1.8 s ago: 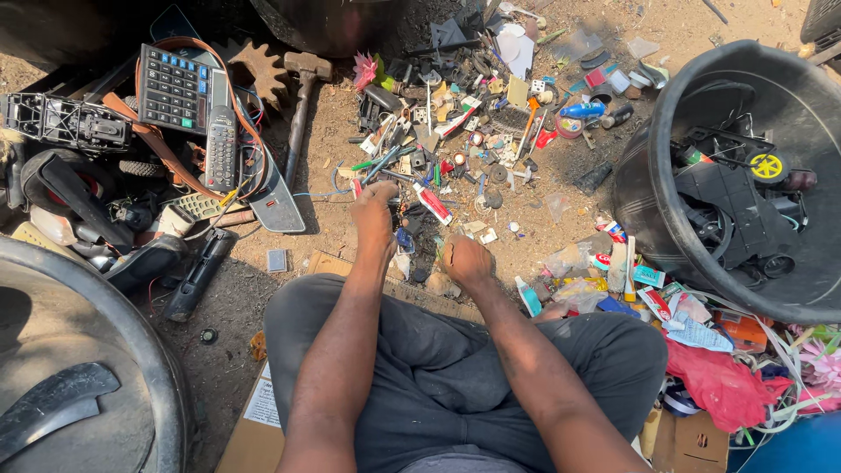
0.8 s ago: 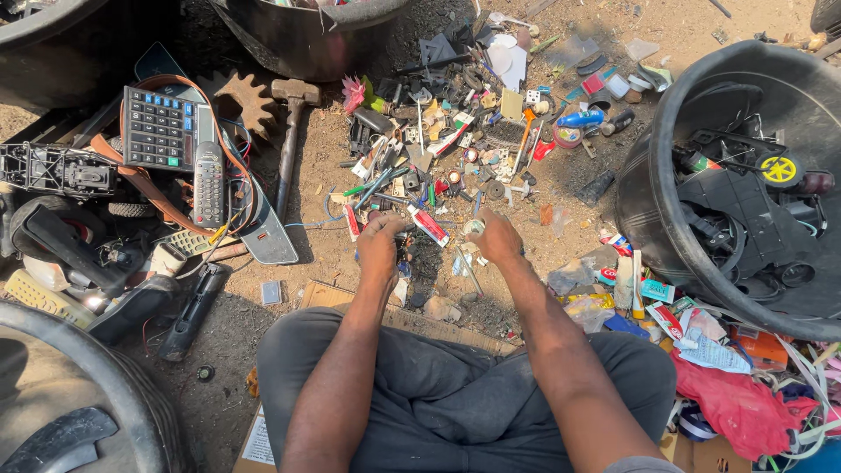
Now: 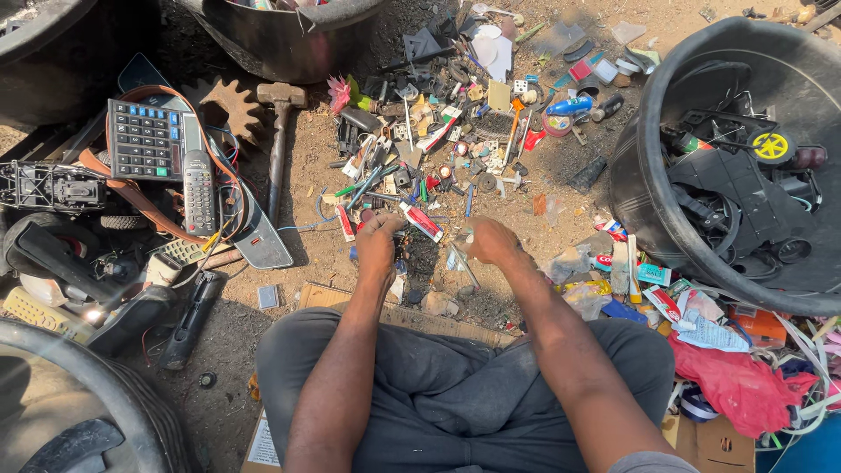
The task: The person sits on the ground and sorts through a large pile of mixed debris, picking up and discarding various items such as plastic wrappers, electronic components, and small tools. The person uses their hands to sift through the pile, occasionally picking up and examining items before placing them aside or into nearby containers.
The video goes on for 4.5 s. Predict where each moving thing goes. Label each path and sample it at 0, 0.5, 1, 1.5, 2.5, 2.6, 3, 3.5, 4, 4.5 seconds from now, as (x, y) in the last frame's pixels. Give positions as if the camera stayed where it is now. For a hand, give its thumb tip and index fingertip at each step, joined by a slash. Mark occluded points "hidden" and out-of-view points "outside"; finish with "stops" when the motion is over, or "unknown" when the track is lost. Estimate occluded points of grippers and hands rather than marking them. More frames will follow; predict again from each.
red and white toothpaste tube: (422, 222) (422, 222) (422, 222) (422, 222) (422, 222) (422, 222) (420, 226) (421, 231) (419, 232) (457, 230)
handful of small white and dark plastic scraps: (465, 238) (447, 266) (461, 286) outside hidden hidden hidden hidden hidden hidden
left hand: (398, 220)/(400, 217) (426, 233)/(431, 234) (445, 267)/(451, 255) (407, 239)/(410, 241) (410, 285)/(406, 280) (420, 288)/(420, 282) (415, 265)/(410, 258) (413, 261)/(407, 257) (413, 251)/(409, 246) (376, 223)/(372, 222)
right hand: (463, 245)/(469, 225) (452, 247)/(447, 245) (477, 260)/(448, 256) outside (457, 212)/(471, 215) (457, 221)/(474, 225) (443, 227)/(439, 216) (433, 254)/(436, 243) (418, 233)/(419, 225) (416, 248)/(412, 233)

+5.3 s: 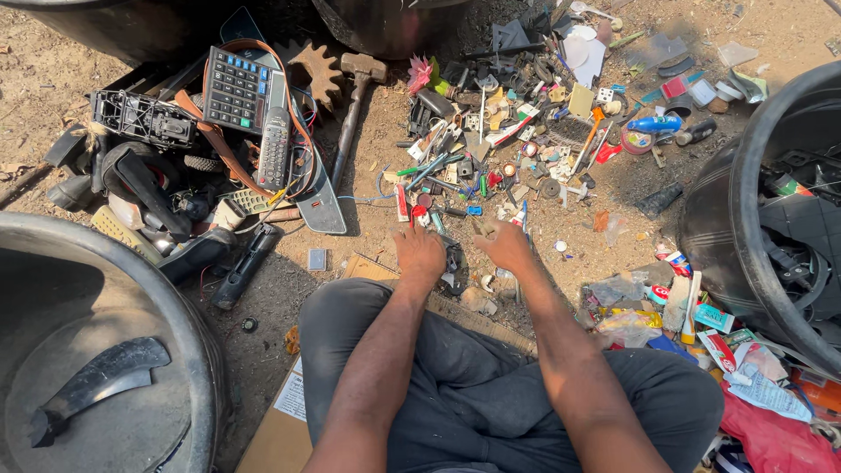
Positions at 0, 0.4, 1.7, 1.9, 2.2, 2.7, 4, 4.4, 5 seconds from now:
small red and white box: (402, 202) (402, 202) (402, 202) (402, 202) (402, 202) (402, 199) (424, 205) stops
left hand: (436, 234)/(430, 237) (414, 210)/(406, 208) (423, 204)/(397, 205) (424, 200)/(399, 201) (412, 206)/(399, 209) (416, 207)/(397, 208) (443, 227)/(439, 225) (463, 249)/(457, 245) (448, 263)/(436, 258)
right hand: (478, 232)/(479, 226) (456, 219)/(458, 202) (491, 212)/(484, 213) (466, 215)/(465, 212) (426, 211)/(424, 197) (411, 199)/(417, 193) outside unknown

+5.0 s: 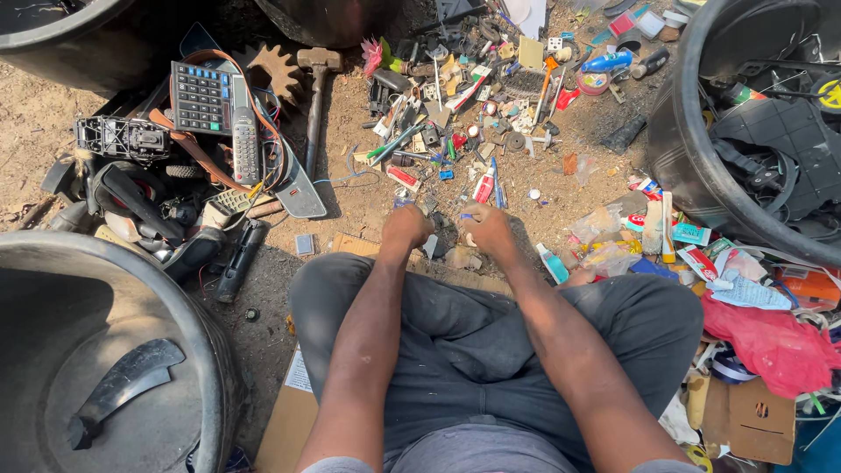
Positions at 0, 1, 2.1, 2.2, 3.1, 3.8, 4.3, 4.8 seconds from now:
handful of dark electronic scraps: hidden hidden hidden hidden (500, 200) (482, 270) (614, 370) hidden
left hand: (431, 226)/(419, 225) (419, 201)/(415, 204) (425, 173)/(424, 176) (425, 176)/(424, 180) (452, 180)/(454, 199) (460, 187)/(467, 198) (523, 225)/(528, 200) (454, 199)/(450, 199)
right hand: (464, 216)/(461, 208) (449, 209)/(450, 207) (427, 159)/(433, 154) (434, 168)/(444, 167) (501, 173)/(493, 180) (487, 246)/(478, 251) (628, 353)/(615, 354) (835, 414)/outside

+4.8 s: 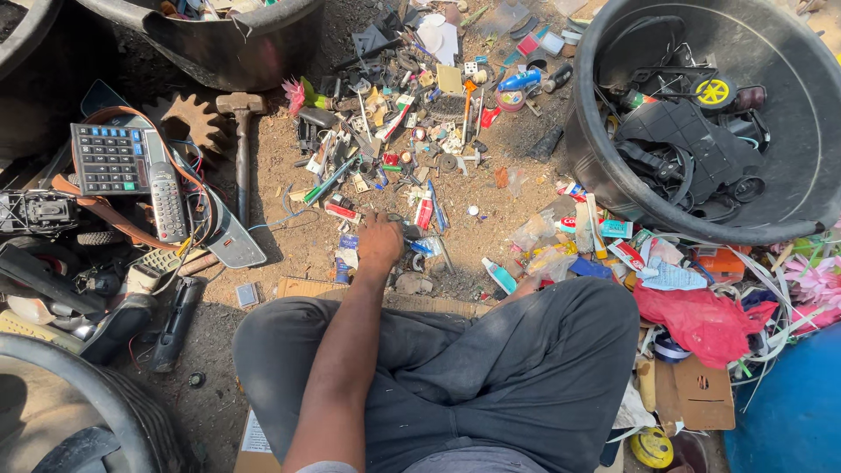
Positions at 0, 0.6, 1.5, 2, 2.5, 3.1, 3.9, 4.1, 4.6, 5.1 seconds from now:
crumpled blue and silver tube: (346, 259) (348, 246) (351, 229) (370, 210) (444, 238) (433, 247) (428, 244) (426, 242) (426, 240) (416, 230)
blue pen: (411, 244) (363, 221) (353, 210) (348, 205) (376, 215) (409, 228) (407, 217) (407, 218) (407, 209) (396, 196)
thin metal blade: (444, 254) (425, 237) (396, 211) (418, 222) (433, 218) (451, 213) (460, 213) (460, 212) (473, 199) (478, 168)
left hand: (397, 226)/(394, 226) (361, 244)/(354, 222) (348, 248)/(340, 246) (374, 214)/(367, 227) (438, 257)/(426, 238) (426, 246)/(421, 250) (423, 243)/(423, 249) (424, 244)/(423, 247) (424, 236)/(422, 241) (414, 221)/(407, 231)
right hand: (762, 376)/(784, 371) (439, 246)/(447, 244) (394, 223)/(405, 211) (398, 228)/(396, 230) (461, 211)/(472, 227) (441, 229)/(440, 229) (452, 239)/(444, 222) (452, 227)/(442, 212) (458, 228)/(452, 213) (458, 204)/(452, 190)

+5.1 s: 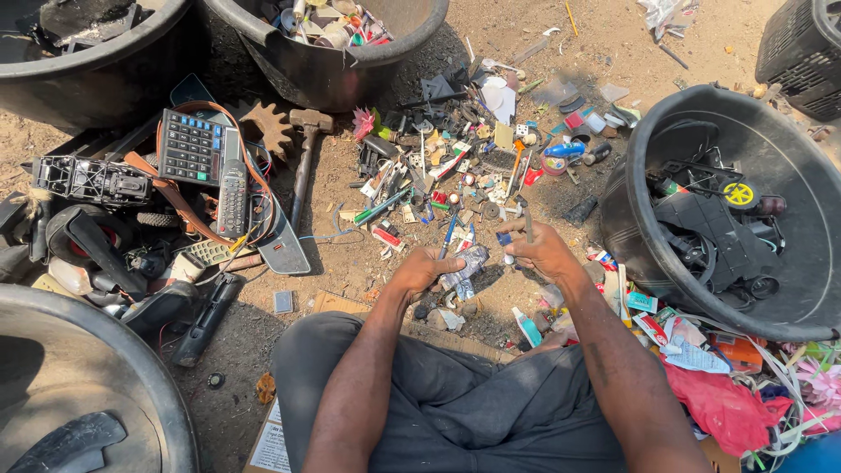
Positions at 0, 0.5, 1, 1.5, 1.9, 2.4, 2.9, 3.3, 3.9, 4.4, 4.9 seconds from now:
crumpled blue and silver tube: (463, 271) (433, 228) (535, 279) (624, 303) stops
blue pen: (448, 235) (407, 215) (420, 239) (459, 265) (444, 249) (415, 244) (418, 249) (376, 233) (298, 206) (293, 211) (289, 213)
green and white marker: (361, 215) (361, 215) (361, 215) (361, 215) (361, 215) (361, 215) (361, 215) (361, 215) (361, 215) (361, 215) (393, 87)
thin metal blade: (528, 223) (484, 178) (495, 232) (505, 280) hidden hidden hidden hidden hidden hidden hidden
blue and white toothbrush: (475, 248) (475, 248) (475, 248) (475, 248) (475, 248) (475, 248) (475, 248) (474, 251) (476, 268) hidden hidden
left hand: (463, 262)/(453, 270) (432, 229)/(432, 235) (444, 255)/(441, 255) (453, 279)/(458, 280) (443, 267)/(442, 264) (418, 246)/(424, 254) (432, 254)/(439, 259) (393, 230)/(394, 240) (324, 202)/(324, 197) (318, 206)/(313, 201) (315, 205)/(309, 199)
right hand: (505, 253)/(498, 239) (463, 195)/(470, 178) (539, 285)/(547, 281) (500, 274)/(494, 275) (506, 250)/(508, 244) (473, 258)/(470, 249) (472, 258)/(478, 252) (475, 263)/(484, 242) (490, 257)/(485, 230) (368, 205)/(358, 201) (400, 108)/(404, 85)

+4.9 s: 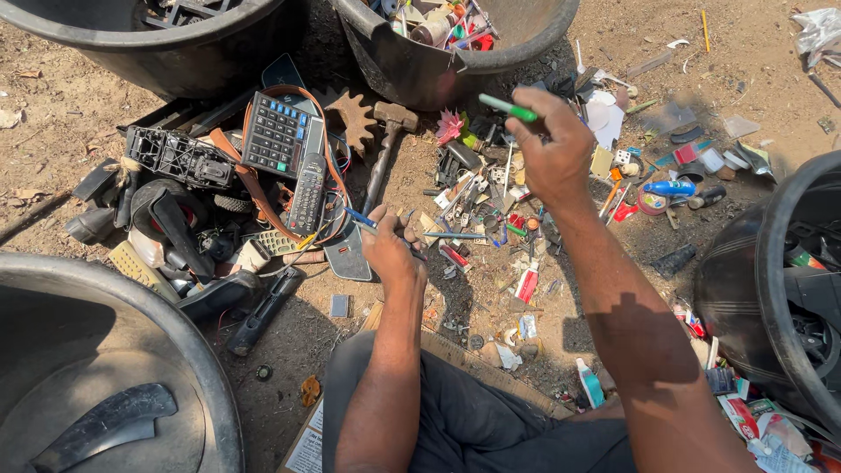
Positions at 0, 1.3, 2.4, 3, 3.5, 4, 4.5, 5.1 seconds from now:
blue pen: (363, 219) (349, 217) (491, 262) (468, 249) (476, 246) (415, 274) (435, 243) (433, 238)
left hand: (391, 216)/(384, 207) (377, 216)/(372, 206) (488, 273)/(483, 271) (471, 224)/(485, 240) (476, 232)/(490, 246) (444, 273)/(439, 274) (458, 251)/(454, 256) (456, 241)/(451, 246)
right hand: (509, 132)/(520, 108) (459, 271)/(465, 243) (570, 299)/(569, 284) (536, 256)/(539, 248) (521, 285)/(518, 272) (487, 231)/(495, 229) (514, 237)/(522, 239) (518, 298)/(526, 283)

